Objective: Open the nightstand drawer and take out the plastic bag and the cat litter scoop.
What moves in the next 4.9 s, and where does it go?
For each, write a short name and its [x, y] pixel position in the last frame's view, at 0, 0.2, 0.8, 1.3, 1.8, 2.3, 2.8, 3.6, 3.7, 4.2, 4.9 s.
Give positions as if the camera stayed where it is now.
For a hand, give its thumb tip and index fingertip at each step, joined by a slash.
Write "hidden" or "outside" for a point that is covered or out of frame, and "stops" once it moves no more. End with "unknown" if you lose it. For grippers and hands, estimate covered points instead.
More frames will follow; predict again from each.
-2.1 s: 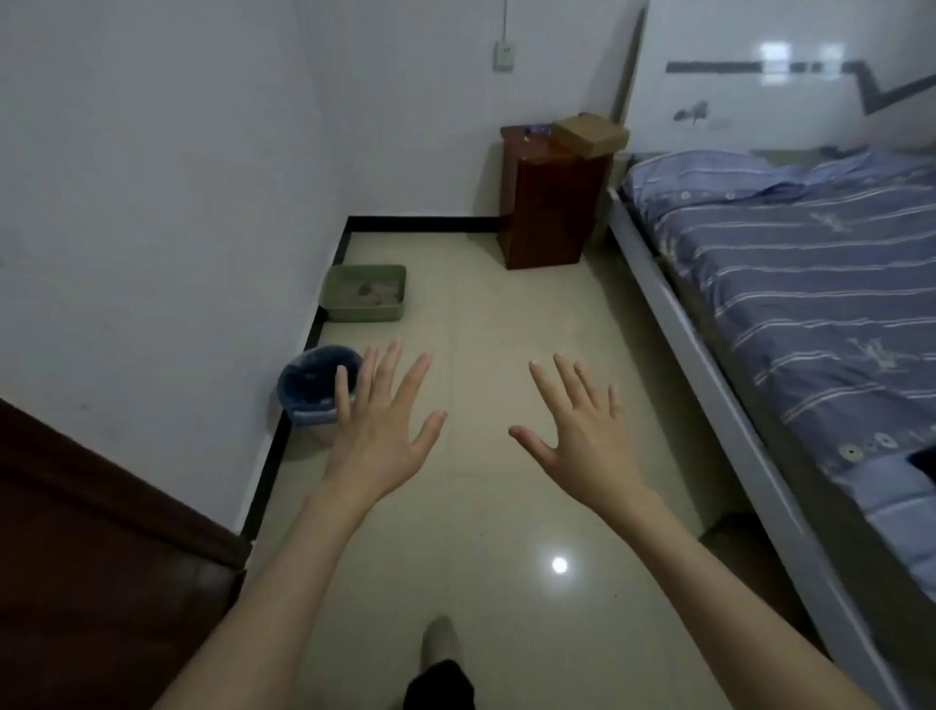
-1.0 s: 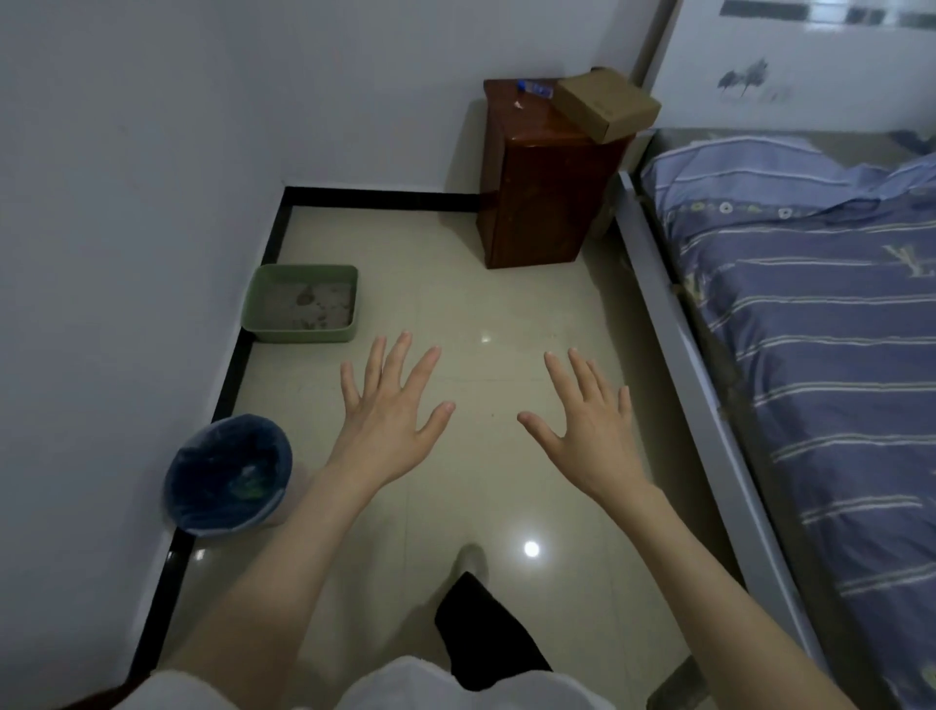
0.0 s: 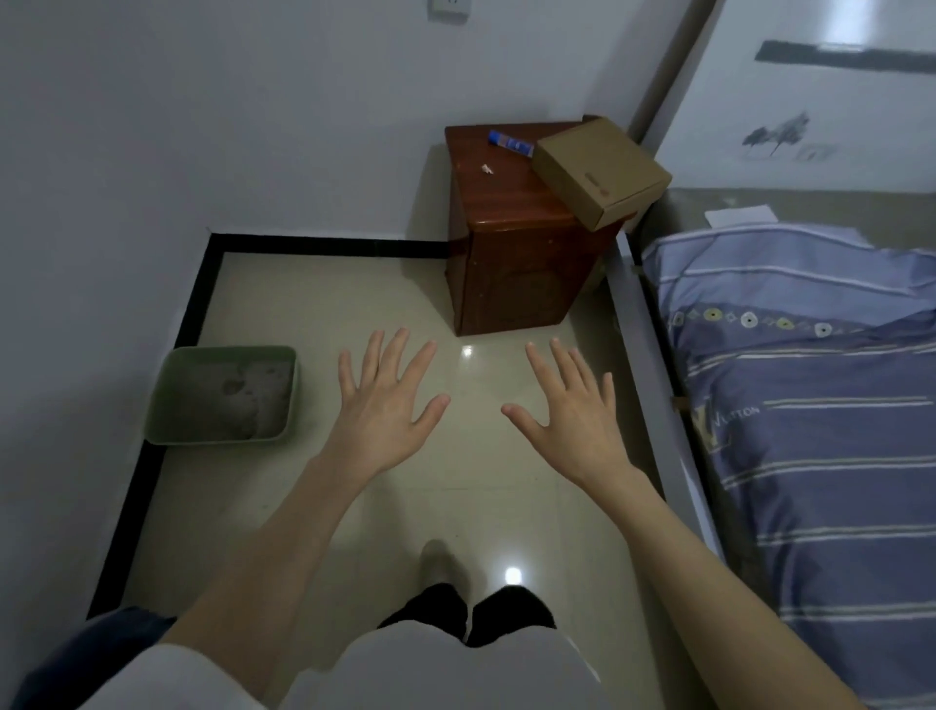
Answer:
red-brown wooden nightstand door: [524, 287] [524, 287] [524, 287] [524, 287] [498, 296] [495, 304] [526, 330] [570, 348] [575, 352] [603, 354] [607, 334]
left hand: [443, 394]/[429, 334] [465, 341]/[451, 296] [526, 250]/[504, 241] [496, 290]/[466, 277] [496, 277]/[468, 259] [488, 278]/[474, 277] [499, 310]/[493, 319] [551, 349]/[541, 352] [540, 337]/[530, 335] [510, 284]/[521, 250] [504, 289]/[510, 258]
right hand: [504, 400]/[531, 337] [517, 342]/[540, 290] [550, 236]/[553, 204] [506, 246]/[513, 213] [505, 245]/[511, 213] [505, 244]/[510, 212] [524, 271]/[529, 249] [559, 329]/[564, 330] [563, 331]/[568, 331] [620, 342]/[636, 333] [598, 315]/[614, 302]

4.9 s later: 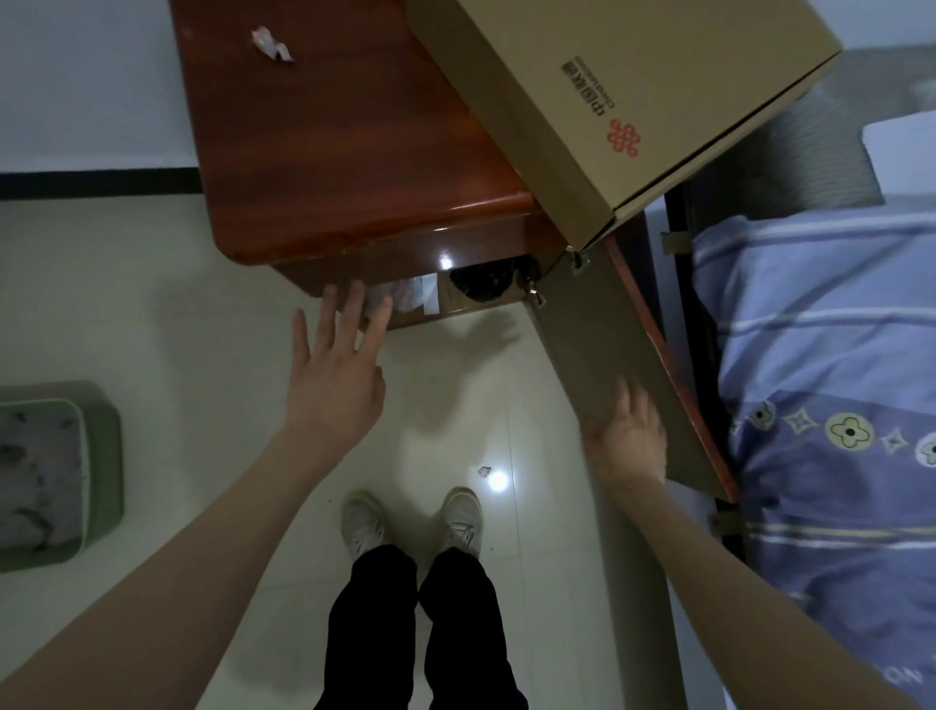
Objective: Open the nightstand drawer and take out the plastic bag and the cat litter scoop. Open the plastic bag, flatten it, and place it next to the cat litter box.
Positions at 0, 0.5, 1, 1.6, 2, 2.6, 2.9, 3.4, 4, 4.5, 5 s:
clear plastic bag with red print: [401, 297] [401, 297] [391, 277] [402, 295] [384, 373] [131, 576] outside outside outside [20, 685] outside
light blue litter scoop: hidden [416, 288] [409, 259] [414, 251] [421, 341] [211, 472] [14, 586] outside outside outside outside
left hand: [370, 377]/[378, 301] [391, 388]/[388, 344] [409, 298]/[374, 273] [395, 314]/[388, 295] [353, 376]/[352, 375] [99, 612]/[99, 615] outside outside outside outside outside
right hand: [586, 411]/[624, 371] [452, 367]/[466, 331] [420, 302]/[417, 307] [429, 288]/[420, 294] [448, 339]/[447, 349] [246, 421]/[251, 434] [75, 560]/[92, 549] outside outside [40, 605]/[56, 581] outside

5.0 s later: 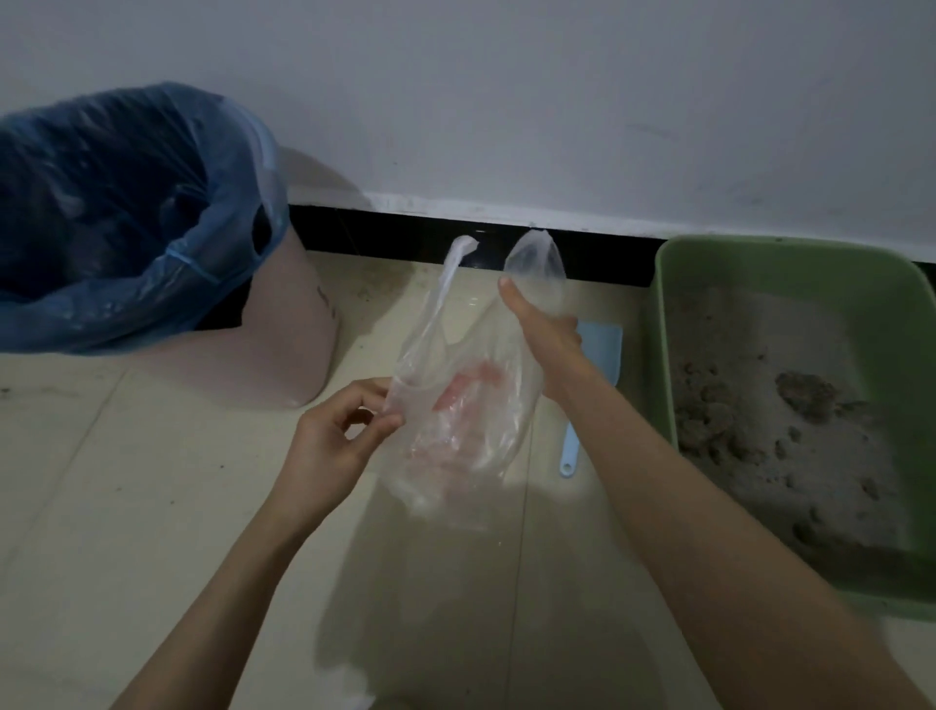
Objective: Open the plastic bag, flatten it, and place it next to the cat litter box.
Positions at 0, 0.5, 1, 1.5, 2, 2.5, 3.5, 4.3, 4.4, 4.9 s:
clear plastic bag with red print: [468, 407] [449, 388] [433, 369] [439, 386] [435, 388] [451, 408] [426, 429] [442, 401] [440, 399] [456, 398]
left hand: [403, 416]/[399, 426] [423, 330]/[362, 335] [366, 361]/[370, 350] [381, 415]/[373, 418] [358, 349]/[364, 348] [374, 393]/[368, 412] [366, 395]/[373, 422] [413, 452]/[425, 396] [415, 452]/[427, 380] [432, 429]/[426, 393]
right hand: [498, 272]/[561, 315] [494, 299]/[485, 288] [494, 352]/[502, 356] [540, 362]/[532, 369] [487, 404]/[493, 399] [508, 362]/[525, 397] [466, 396]/[447, 381] [496, 413]/[480, 391] [481, 423]/[457, 358] [483, 374]/[484, 370]

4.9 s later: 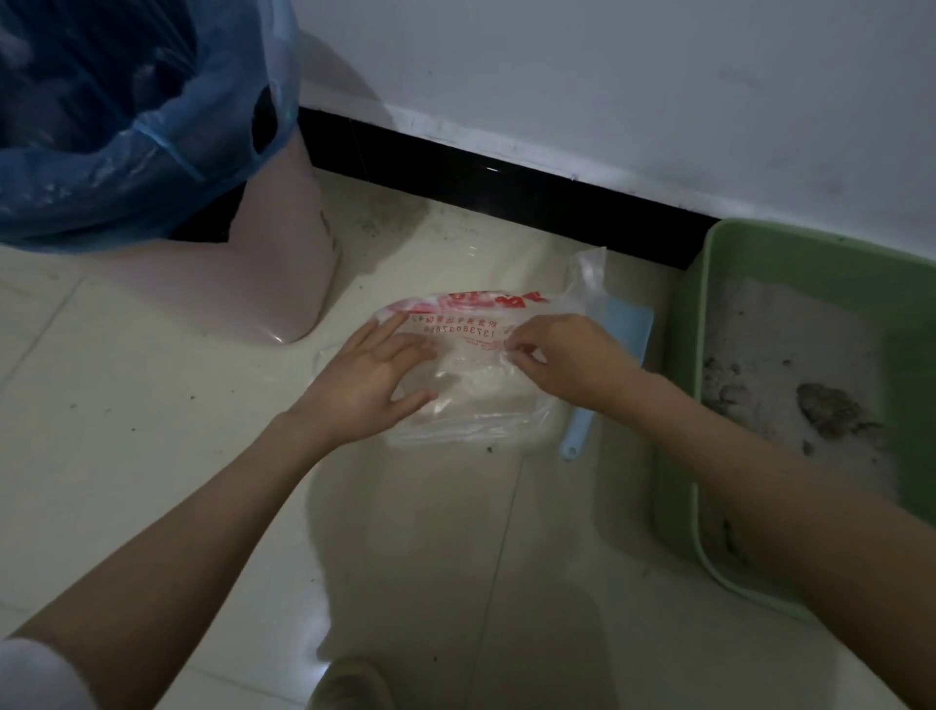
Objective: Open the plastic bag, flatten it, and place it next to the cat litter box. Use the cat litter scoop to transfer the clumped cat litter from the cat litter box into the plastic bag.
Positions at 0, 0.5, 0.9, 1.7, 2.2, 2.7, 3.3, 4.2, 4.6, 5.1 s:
clear plastic bag with red print: [471, 363] [474, 358] [476, 326] [607, 349] [607, 349] [607, 349] [607, 349] [560, 359] [543, 355] [530, 358]
light blue litter scoop: [623, 334] [613, 347] [612, 336] [856, 437] [842, 414] [769, 426] [778, 436] [693, 391] [637, 378] [651, 362]
large oblong litter clump: hidden hidden hidden [732, 429] [732, 429] [725, 435] [745, 423] [680, 398] [620, 384] [521, 377]
left hand: [439, 393]/[434, 352] [431, 440]/[425, 434] [447, 411]/[440, 414] [735, 472]/[697, 382] [734, 483]/[702, 385] [731, 484]/[700, 385] [724, 484]/[696, 387] [495, 372]/[492, 356] [483, 362]/[481, 350] [479, 347]/[462, 319]
right hand: [505, 341]/[503, 336] [587, 394]/[593, 409] [587, 381]/[578, 380] outside [935, 414]/outside [848, 408]/[885, 443] [856, 454]/[894, 499] [779, 408]/[820, 461] [716, 379]/[737, 405] [726, 338]/[771, 389]

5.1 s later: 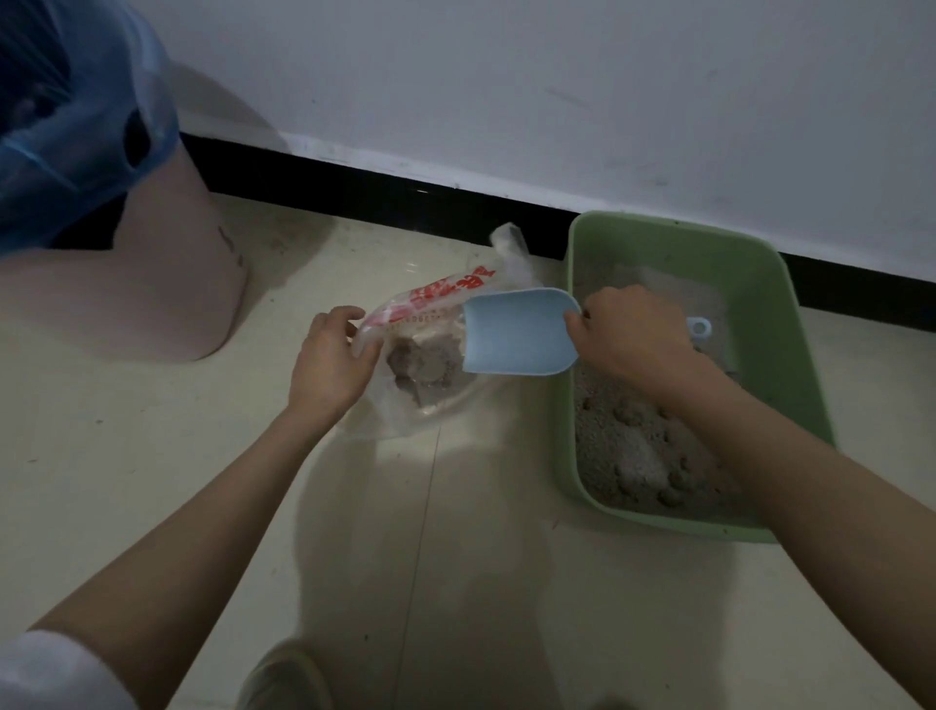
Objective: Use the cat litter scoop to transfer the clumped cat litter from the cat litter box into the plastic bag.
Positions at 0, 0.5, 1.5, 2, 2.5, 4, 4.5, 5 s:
light blue litter scoop: [526, 332] [731, 399] [657, 419] [675, 407] [653, 402] [645, 402] [663, 407] [583, 364]
round litter clump: hidden hidden [598, 392] [671, 415] [626, 404] [572, 412] [603, 390] [589, 376]
left hand: [375, 333]/[361, 312] [574, 429]/[558, 367] [580, 432]/[573, 364] [582, 432]/[574, 365] [584, 431]/[573, 364] [581, 434]/[569, 365] [572, 427]/[560, 360] [374, 386]/[335, 334]
right hand: [571, 300]/[604, 335] [801, 390]/[820, 430] [708, 418]/[715, 451] [734, 413]/[737, 452] [710, 374]/[723, 409] [692, 366]/[721, 409] [714, 414]/[738, 453] [646, 357]/[667, 411]

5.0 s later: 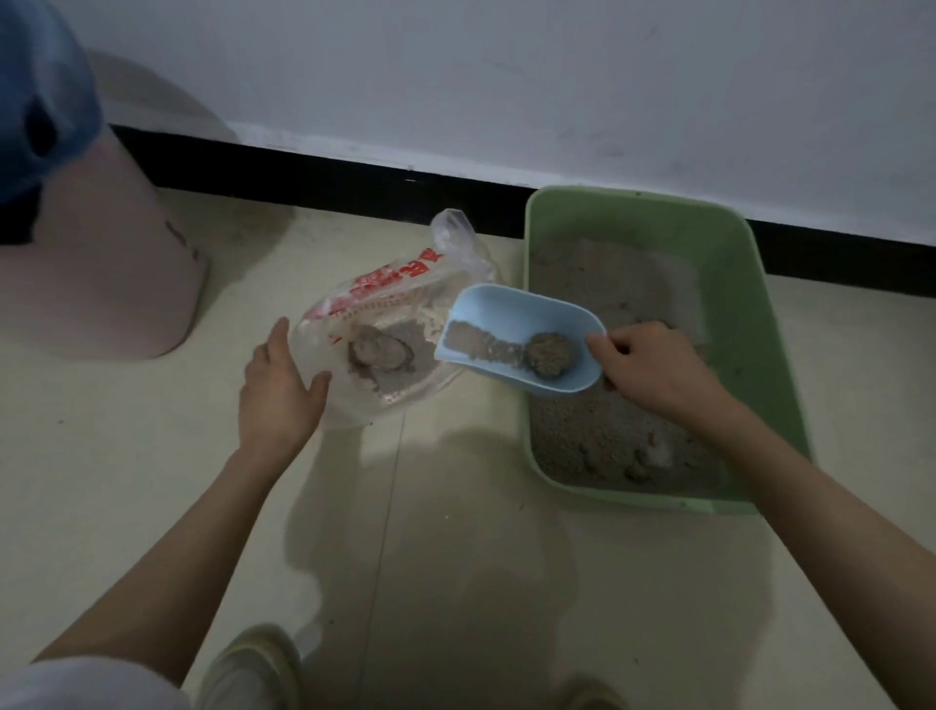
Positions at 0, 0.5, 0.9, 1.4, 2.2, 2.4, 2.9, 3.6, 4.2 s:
light blue litter scoop: [526, 340] [477, 334] [499, 340] [672, 360] [682, 399] [681, 405] [665, 370] [539, 363] [456, 333]
round litter clump: [550, 354] [445, 343] [431, 350] [431, 350] [431, 350] [431, 350] [431, 350] [431, 350] hidden
small crumbly litter clump: hidden hidden hidden hidden hidden [624, 383] [611, 343] [504, 373] [422, 345]
left hand: [325, 376]/[283, 325] [311, 367]/[300, 337] [318, 373]/[299, 332] [507, 411]/[496, 364] [532, 408]/[522, 343] [532, 406]/[522, 342] [533, 407]/[521, 341] [340, 376]/[320, 315] [324, 386]/[301, 324]
right hand: [588, 329]/[613, 383] [513, 314]/[552, 338] [538, 316]/[576, 342] [739, 365]/[741, 401] [741, 399]/[744, 409] [734, 407]/[741, 433] [722, 381]/[726, 420] [597, 340]/[627, 376] [498, 307]/[537, 338]

